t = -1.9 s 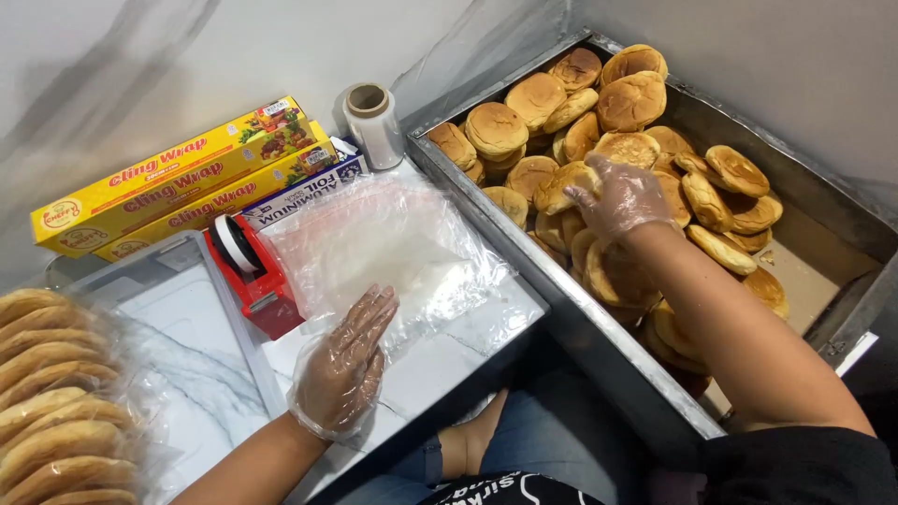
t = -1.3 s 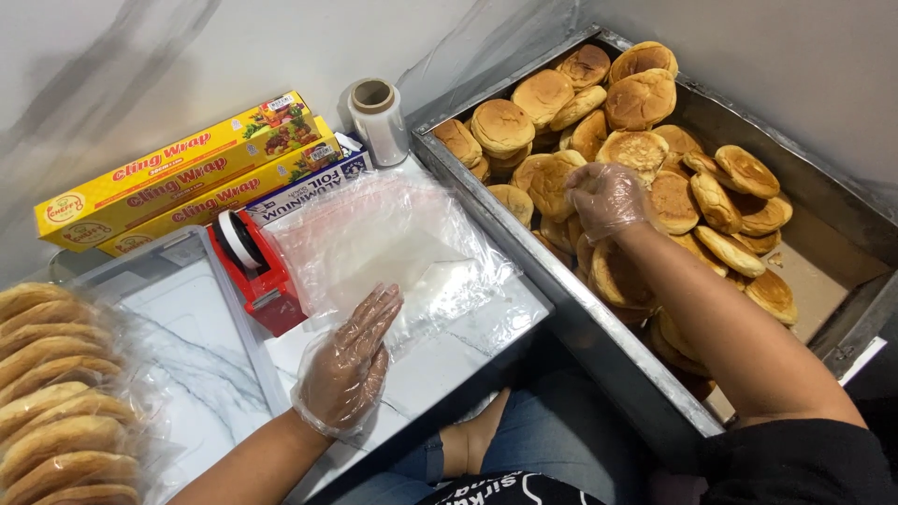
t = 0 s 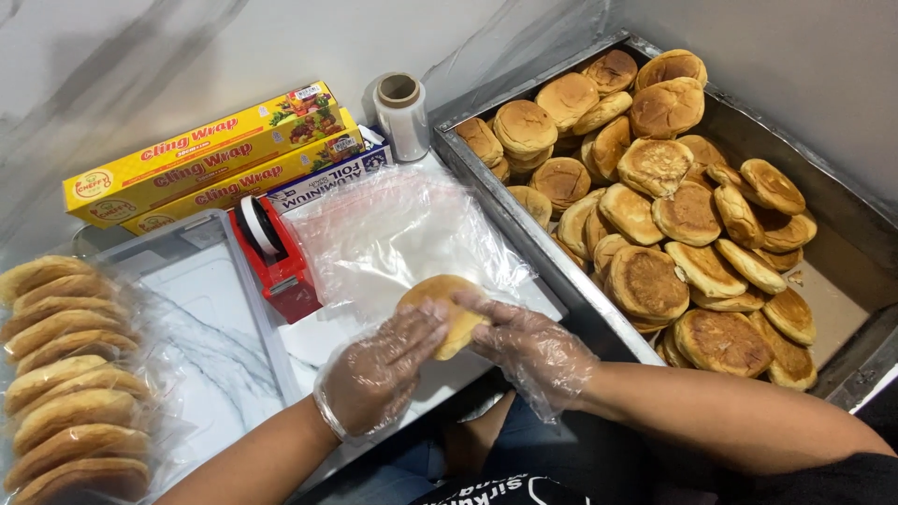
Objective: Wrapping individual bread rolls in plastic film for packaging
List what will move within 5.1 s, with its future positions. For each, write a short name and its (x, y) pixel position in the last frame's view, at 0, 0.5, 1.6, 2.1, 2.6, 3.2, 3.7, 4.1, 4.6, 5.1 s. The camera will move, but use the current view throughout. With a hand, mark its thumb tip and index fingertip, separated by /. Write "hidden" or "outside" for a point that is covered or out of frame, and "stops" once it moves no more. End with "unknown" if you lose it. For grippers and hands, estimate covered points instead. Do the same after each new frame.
pale golden bread roll: (442, 314) (434, 306) (428, 317) (422, 330) (381, 290) (441, 309) (442, 335) (434, 315) stops
clear plastic bag: (425, 311) (429, 313) (423, 334) (422, 340) (391, 300) (438, 318) (437, 330) (430, 310) (433, 305) (430, 301)
left hand: (417, 361)/(438, 332) (439, 391)/(471, 361) (396, 311)/(396, 275) (422, 348)/(424, 327) (393, 314)/(384, 277) (397, 318)/(396, 291) (404, 307)/(399, 307) (400, 308)/(393, 307) (394, 307)/(392, 303) (384, 303)/(384, 307)
right hand: (475, 334)/(451, 296) (473, 323)/(453, 290) (465, 318)/(438, 289) (466, 321)/(464, 296) (453, 348)/(437, 299) (494, 276)/(466, 273) (463, 301)/(439, 303) (475, 288)/(470, 287) (475, 295)/(464, 296) (491, 279)/(477, 268)

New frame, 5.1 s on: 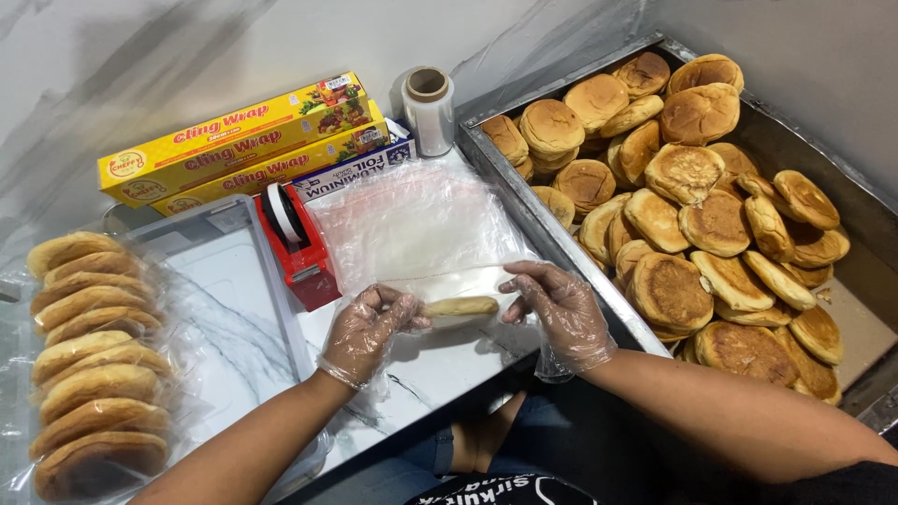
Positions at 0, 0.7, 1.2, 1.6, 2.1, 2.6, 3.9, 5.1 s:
pale golden bread roll: (459, 307) (458, 321) (456, 330) (456, 337) (449, 338) (448, 329) (452, 364) (445, 373)
clear plastic bag: (457, 296) (455, 303) (455, 316) (456, 329) (443, 333) (445, 327) (447, 370) (441, 382)
left hand: (411, 295)/(410, 299) (414, 298)/(408, 315) (421, 309)/(410, 324) (425, 331)/(416, 319) (421, 330)/(414, 305) (412, 297)/(407, 273) (449, 369)/(461, 354) (441, 370)/(448, 368)
right hand: (520, 277)/(506, 265) (493, 291)/(511, 312) (497, 307)/(522, 318) (491, 331)/(509, 318) (474, 365)/(450, 347) (465, 346)/(460, 316) (476, 320)/(456, 317) (473, 326)/(472, 292)

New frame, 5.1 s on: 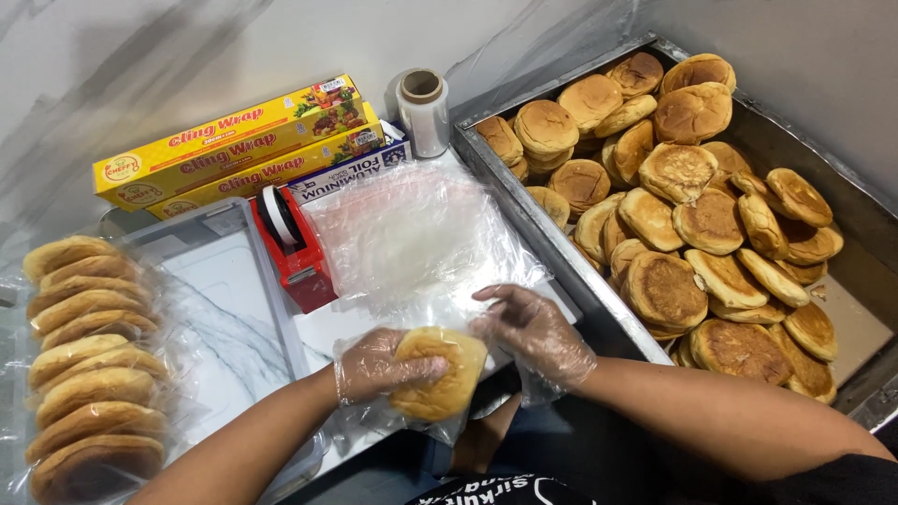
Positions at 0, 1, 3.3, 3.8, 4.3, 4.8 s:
pale golden bread roll: (438, 373) (421, 323) (124, 485) (123, 472) stops
clear plastic bag: (434, 382) (421, 330) (131, 484) (127, 472) stops
left hand: (435, 371)/(443, 368) (428, 319)/(430, 305) (127, 499)/(73, 411) (369, 377)/(371, 331) (401, 283)/(393, 259) (405, 283)/(395, 266)
right hand: (466, 326)/(465, 292) (464, 394)/(447, 327) (473, 342)/(460, 312) (477, 337)/(465, 322) (479, 335)/(468, 318) (477, 329)/(468, 310)

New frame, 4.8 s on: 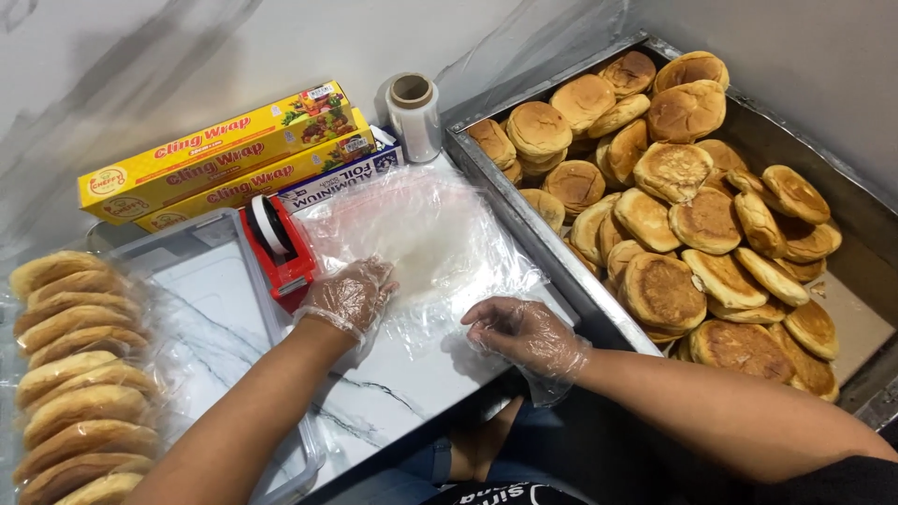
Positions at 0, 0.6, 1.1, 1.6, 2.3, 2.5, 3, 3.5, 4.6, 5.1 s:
clear plastic bag: (435, 281) (437, 279) (433, 276) (436, 304) (449, 365) (446, 352) (440, 388) (435, 394) (440, 395) (468, 355)
left hand: (399, 289)/(389, 271) (397, 299)/(390, 281) (394, 277)/(384, 285) (425, 321)/(427, 308) (414, 311)/(409, 287) (408, 304)/(418, 299) (426, 350)/(449, 335) (434, 360)/(456, 341) (434, 363)/(441, 362) (417, 342)/(436, 321)
right hand: (472, 336)/(463, 316) (473, 337)/(465, 318) (475, 331)/(465, 312) (527, 256)/(480, 263) (481, 354)/(469, 290) (478, 333)/(493, 256) (463, 375)/(456, 345) (468, 381)/(457, 363) (462, 442)/(425, 385) (578, 251)/(558, 213)

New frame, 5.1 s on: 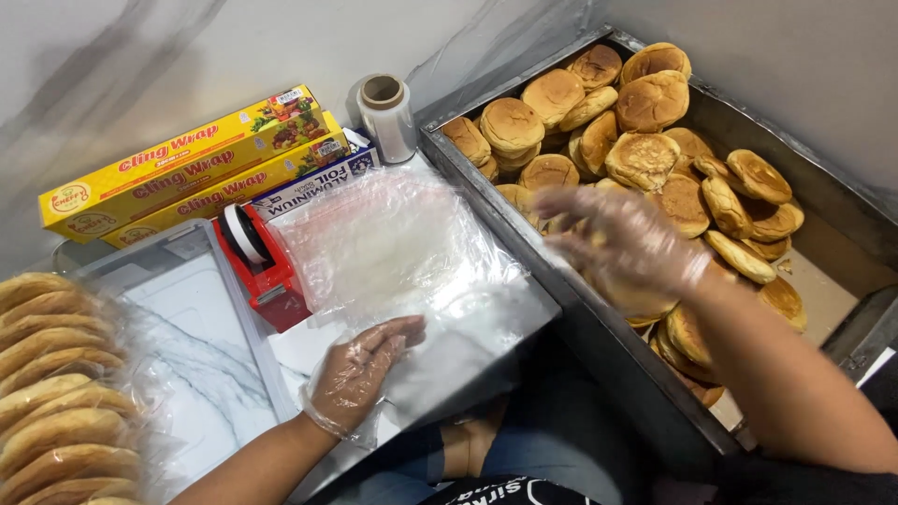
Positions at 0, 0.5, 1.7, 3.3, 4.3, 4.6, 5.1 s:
browned bread roll: (634, 288) (639, 277) (605, 203) (437, 367) (430, 353) (373, 294) (396, 303)
clear plastic bag: (452, 351) (417, 302) (400, 282) (423, 379) (435, 378) (390, 313) (403, 320)
left hand: (400, 342)/(418, 319) (358, 326)/(369, 296) (345, 321)/(346, 281) (375, 326)/(354, 278) (412, 351)/(428, 328) (375, 307)/(364, 275) (389, 311)/(376, 277)
right hand: (551, 241)/(530, 205) (654, 283)/(609, 232) (626, 198)/(630, 192) (458, 418)/(432, 395) (470, 420)/(430, 397) (490, 308)/(484, 247) (464, 289)/(449, 282)

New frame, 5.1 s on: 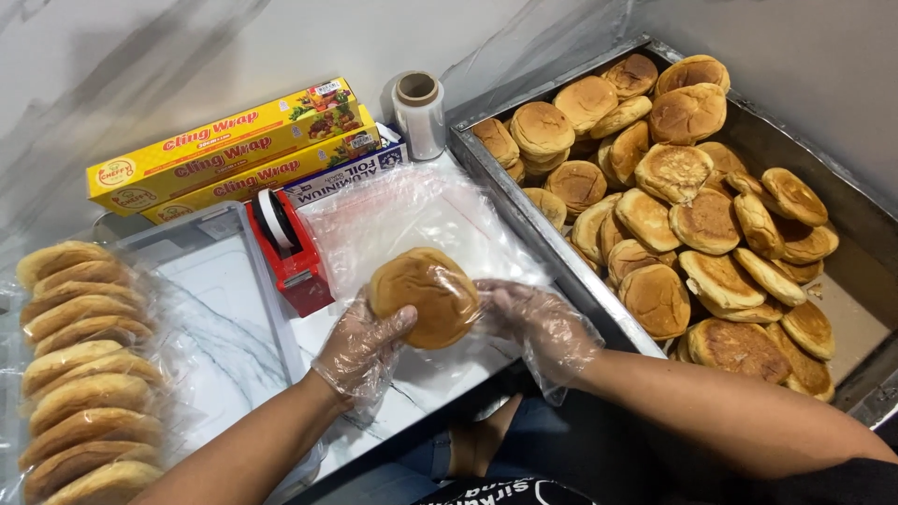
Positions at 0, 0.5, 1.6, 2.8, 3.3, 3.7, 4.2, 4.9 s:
browned bread roll: (424, 297) (456, 331) (445, 319) (443, 339) (436, 336) (454, 293) (427, 339) (436, 356)
clear plastic bag: (428, 316) (453, 329) (444, 314) (443, 328) (433, 334) (450, 303) (425, 350) (431, 365)
left hand: (416, 305)/(404, 271) (411, 288)/(413, 284) (413, 314)/(403, 312) (413, 328)/(399, 304) (394, 307)/(395, 289) (420, 320)/(382, 258) (451, 342)/(445, 323) (443, 368)/(440, 339)
right hand: (491, 290)/(476, 281) (495, 277)/(473, 275) (492, 297)/(486, 302) (474, 345)/(462, 314) (462, 354)/(443, 323) (490, 311)/(467, 314) (459, 369)/(441, 320) (505, 283)/(505, 264)

